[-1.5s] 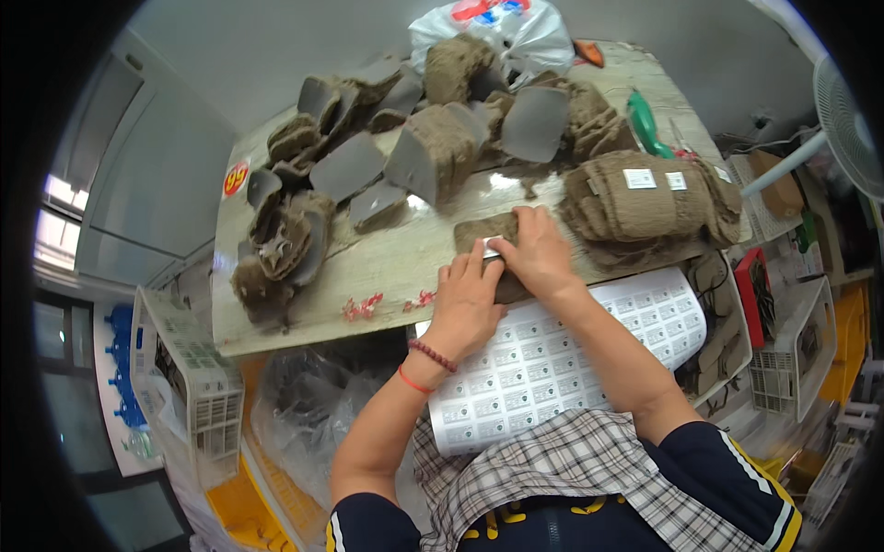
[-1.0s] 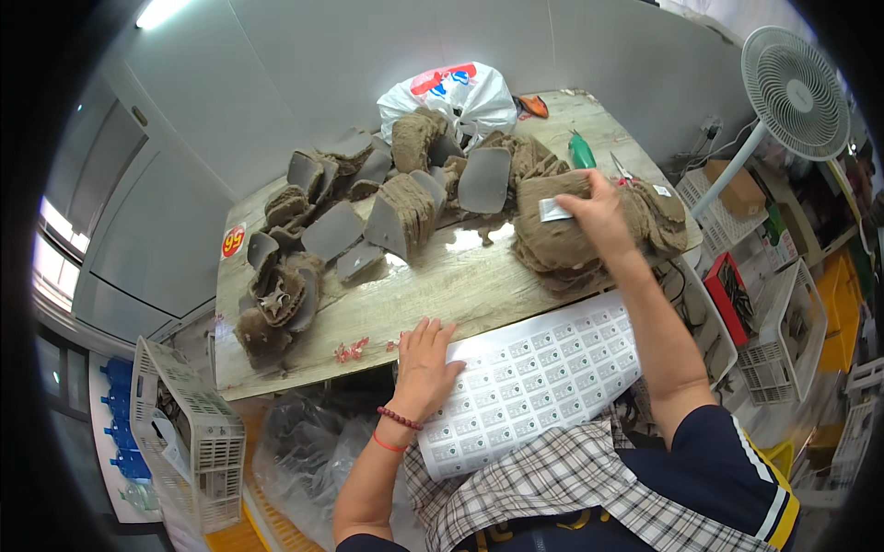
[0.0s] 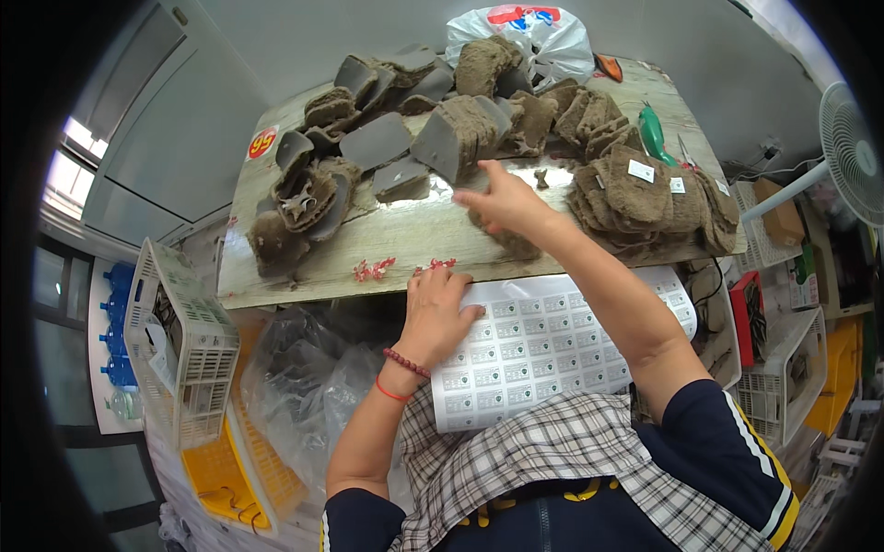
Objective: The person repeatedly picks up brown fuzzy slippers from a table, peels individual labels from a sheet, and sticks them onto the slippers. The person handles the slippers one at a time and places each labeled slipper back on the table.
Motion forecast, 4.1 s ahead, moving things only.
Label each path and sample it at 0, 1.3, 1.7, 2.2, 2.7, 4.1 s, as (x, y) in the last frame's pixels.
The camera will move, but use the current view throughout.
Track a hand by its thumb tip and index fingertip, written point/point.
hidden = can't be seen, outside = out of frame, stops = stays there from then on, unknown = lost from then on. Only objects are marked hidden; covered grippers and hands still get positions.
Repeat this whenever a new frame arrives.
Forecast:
white sheet of labels: (555, 348) (549, 344) (554, 343) (559, 336) (562, 336) (572, 338)
small white label: hidden (449, 300) (452, 323) (456, 335) (460, 331) (513, 224)
left hand: (476, 312)/(468, 282) (439, 312)/(446, 289) (430, 293)/(443, 272) (484, 283)/(490, 271) (460, 305)/(473, 294) (500, 270)/(508, 258)
right hand: (473, 198)/(486, 172) (467, 302)/(468, 297) (472, 329)/(474, 327) (488, 378)/(485, 375) (483, 342)/(481, 338) (524, 211)/(524, 211)

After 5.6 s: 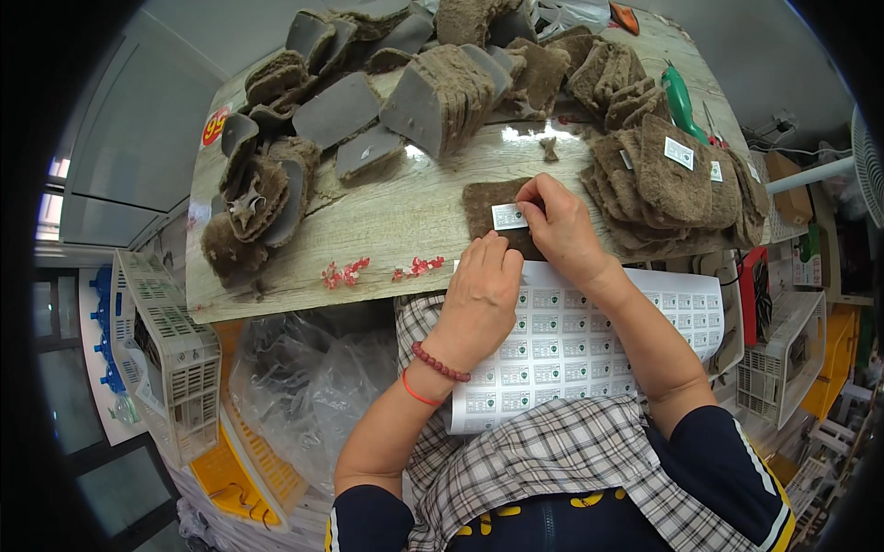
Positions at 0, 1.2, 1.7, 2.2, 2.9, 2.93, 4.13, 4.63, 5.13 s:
brown fuzzy slipper piece: (503, 215) (503, 215) (503, 215) (505, 218) (532, 189) (576, 167) (680, 165) stops
brown fuzzy slipper piece: (369, 152) (369, 152) (369, 152) (369, 152) (369, 152) (369, 152) (360, 130) (486, 212) (486, 212)
small white label: (510, 217) (508, 219) (509, 219) (512, 218) (540, 188) (587, 162) (688, 149) stops
small white label: hidden hidden hidden hidden hidden hidden (436, 248) (428, 224) (468, 205)
left hand: (500, 277)/(511, 265) (499, 281)/(508, 266) (498, 282)/(507, 265) (498, 281)/(508, 268) (484, 278)/(486, 269) (481, 277)/(483, 269) (440, 253)/(444, 247) (409, 223)/(415, 221) (438, 209)/(443, 205)
right hand: (523, 205)/(529, 198) (525, 209)/(527, 202) (523, 211)/(524, 181) (533, 208)/(531, 188) (561, 176)/(574, 175) (598, 161)/(608, 159) (389, 108)/(386, 100) (489, 179)/(492, 165) (489, 201)/(489, 200)

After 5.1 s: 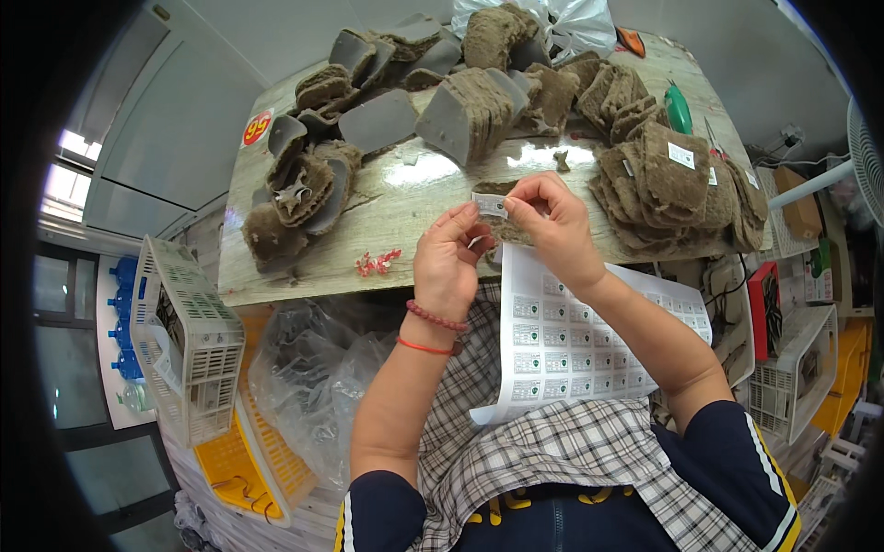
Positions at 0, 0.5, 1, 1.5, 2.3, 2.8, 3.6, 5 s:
brown fuzzy slipper piece: (506, 221) (506, 221) (506, 221) (506, 221) (506, 221) (506, 221) (503, 220) (677, 163)
white sheet of labels: (594, 335) (594, 335) (594, 335) (594, 335) (594, 335) (594, 335) (631, 335) (602, 341)
small white label: (490, 206) (519, 195) (513, 210) (512, 211) (513, 212) (515, 212) (506, 215) (688, 153)
left hand: (465, 209)/(469, 206) (471, 221)/(471, 205) (507, 253)/(509, 233) (504, 255)/(509, 226) (506, 259)/(510, 219) (506, 258)/(510, 220) (524, 321)/(526, 317) (377, 334)/(381, 315)
right hand: (509, 201)/(509, 201) (538, 186)/(541, 189) (526, 200)/(530, 202) (525, 202)/(530, 201) (525, 206)/(531, 206) (529, 207)/(534, 195) (510, 206)/(529, 199) (699, 256)/(707, 229)

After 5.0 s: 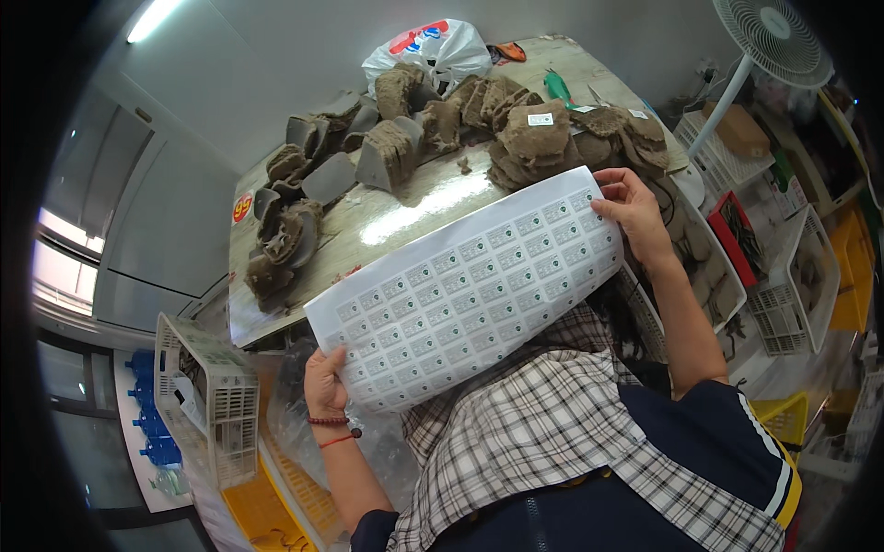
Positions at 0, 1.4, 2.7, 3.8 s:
white sheet of labels: (470, 294) (478, 325) (529, 312) (485, 354)
left hand: (340, 349)/(343, 335) (317, 349)/(315, 332) (330, 344)/(333, 340) (464, 333)/(454, 333)
right hand: (594, 205)/(597, 179) (604, 263)/(593, 233) (595, 258)/(597, 249) (574, 288)/(578, 268)

